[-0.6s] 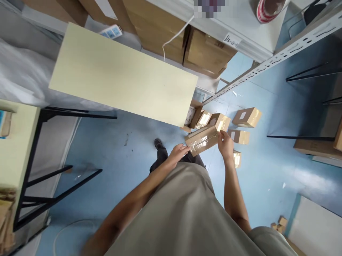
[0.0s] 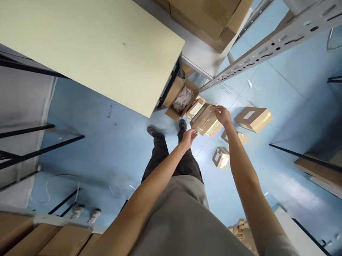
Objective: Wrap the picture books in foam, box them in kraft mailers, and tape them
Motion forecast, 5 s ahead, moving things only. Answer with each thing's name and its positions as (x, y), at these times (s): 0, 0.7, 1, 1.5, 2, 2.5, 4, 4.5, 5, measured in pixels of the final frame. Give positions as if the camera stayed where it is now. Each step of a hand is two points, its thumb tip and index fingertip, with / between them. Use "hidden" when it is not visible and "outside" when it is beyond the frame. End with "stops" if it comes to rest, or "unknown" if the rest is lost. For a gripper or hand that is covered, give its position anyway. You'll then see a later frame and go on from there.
left hand: (196, 128)/(194, 129) (196, 126)/(195, 126) (180, 125)/(181, 126) (55, 144)/(73, 137) outside outside outside outside unknown
right hand: (214, 109)/(213, 107) (208, 110)/(209, 107) (197, 111)/(198, 109) (71, 119)/(95, 111) outside outside outside outside unknown

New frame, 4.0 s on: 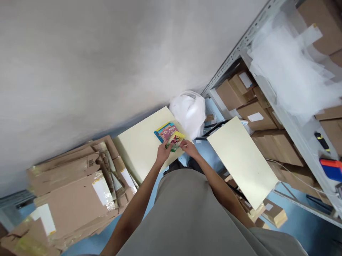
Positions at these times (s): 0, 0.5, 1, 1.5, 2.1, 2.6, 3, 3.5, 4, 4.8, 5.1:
green and yellow picture book: (176, 140) (211, 148) (251, 148) (256, 145) (260, 147) (257, 152) (261, 152) (264, 157) stops
left hand: (174, 143)/(173, 143) (214, 149)/(215, 146) (255, 146)/(247, 142) (263, 148)/(251, 147) (261, 156)/(260, 151) (260, 152)/(249, 149) (263, 158)/(259, 154) (259, 153)/(251, 146) (260, 157)/(255, 151) (263, 154)/(256, 152) (259, 156)/(256, 150)
right hand: (179, 145)/(180, 142) (217, 148)/(214, 148) (259, 156)/(251, 158) (264, 153)/(256, 154) (266, 151)/(257, 151) (269, 157)/(258, 153) (267, 158)/(258, 152) (274, 162)/(262, 161) (272, 163)/(265, 160) (271, 162)/(265, 157) (274, 162)/(267, 157)

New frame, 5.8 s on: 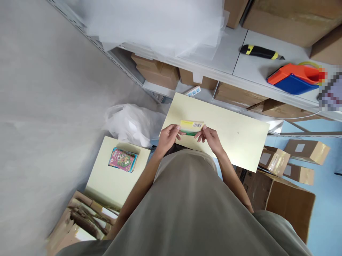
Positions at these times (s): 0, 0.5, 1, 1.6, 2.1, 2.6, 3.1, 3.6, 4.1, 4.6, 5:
green and yellow picture book: (191, 128) (183, 124) (179, 109) stops
white foam sheet: hidden hidden hidden (139, 7) (146, 17) outside (194, 78) (207, 124) (209, 129) stops
left hand: (181, 125)/(181, 130) (175, 124)/(176, 120) (167, 111)/(171, 107) (152, 61)/(158, 59) (158, 36)/(159, 37) (143, 13)/(150, 20) (202, 104)/(204, 107) (205, 135)/(207, 134) (196, 137)/(199, 129) (194, 134)/(199, 129) (184, 121)/(188, 117)
right hand: (203, 125)/(198, 135) (185, 127)/(186, 121) (182, 114)/(183, 111) (175, 76)/(175, 75) (183, 44)/(188, 37) (168, 2)/(178, 7) (223, 107)/(225, 104) (227, 139)/(225, 138) (217, 143)/(218, 137) (208, 145)/(210, 139) (191, 132)/(194, 126)

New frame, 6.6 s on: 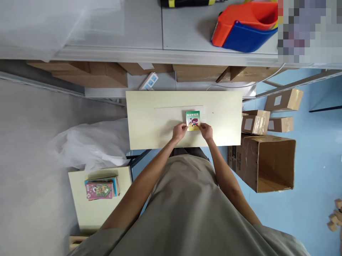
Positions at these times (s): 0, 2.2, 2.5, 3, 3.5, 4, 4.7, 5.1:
green and yellow picture book: (193, 120) (192, 121) (192, 120) (191, 120) (191, 122) (189, 125) (190, 131) (185, 133)
white foam sheet: (180, 120) (196, 119) (196, 117) (197, 118) (195, 121) (191, 124) (190, 131) (185, 132)
left hand: (188, 127)/(189, 127) (204, 125)/(203, 124) (191, 125)/(193, 120) (191, 130)/(193, 124) (191, 121)/(189, 122) (191, 125)/(189, 123) (187, 131)/(188, 129) (183, 135)/(183, 126)

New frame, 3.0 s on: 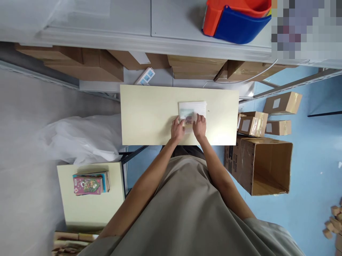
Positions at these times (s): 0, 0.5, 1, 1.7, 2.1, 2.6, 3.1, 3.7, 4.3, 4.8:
green and yellow picture book: (186, 118) (186, 120) (182, 121) (181, 128) (177, 129) (158, 127) (138, 113) (129, 106) (132, 106) (132, 106)
white foam sheet: (191, 116) (190, 118) (184, 121) (181, 127) (176, 129) (157, 126) (137, 112) (128, 105) (132, 106) (132, 106)
left hand: (185, 128)/(187, 121) (185, 118)/(183, 119) (184, 121)/(183, 120) (178, 126)/(180, 125) (174, 130)/(175, 122) (152, 134)/(156, 121) (131, 125)/(132, 120) (128, 123)/(128, 118) (115, 155)/(116, 149) (109, 210)/(110, 196)
right hand: (195, 121)/(196, 114) (189, 121)/(191, 118) (188, 121)/(189, 120) (187, 126)/(187, 124) (182, 126)/(182, 120) (159, 118)/(160, 114) (139, 103)/(141, 103) (126, 93)/(131, 86) (125, 140)/(129, 132) (125, 188)/(128, 180)

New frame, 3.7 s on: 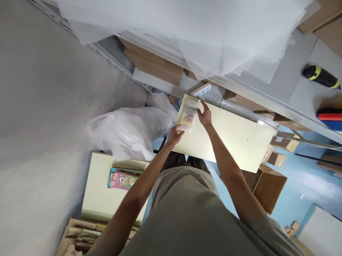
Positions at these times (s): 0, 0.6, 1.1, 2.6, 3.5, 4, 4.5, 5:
foldable kraft mailer with labels and old tape: hidden hidden outside hidden outside outside outside (267, 205)
left hand: (184, 132)/(182, 125) (186, 167)/(179, 158) (177, 216)/(169, 200) unknown
right hand: (196, 107)/(198, 100) (201, 157)/(198, 147) (188, 198)/(184, 189) outside outside (215, 253)/(212, 230) (253, 210)/(247, 194) (253, 178)/(247, 170)

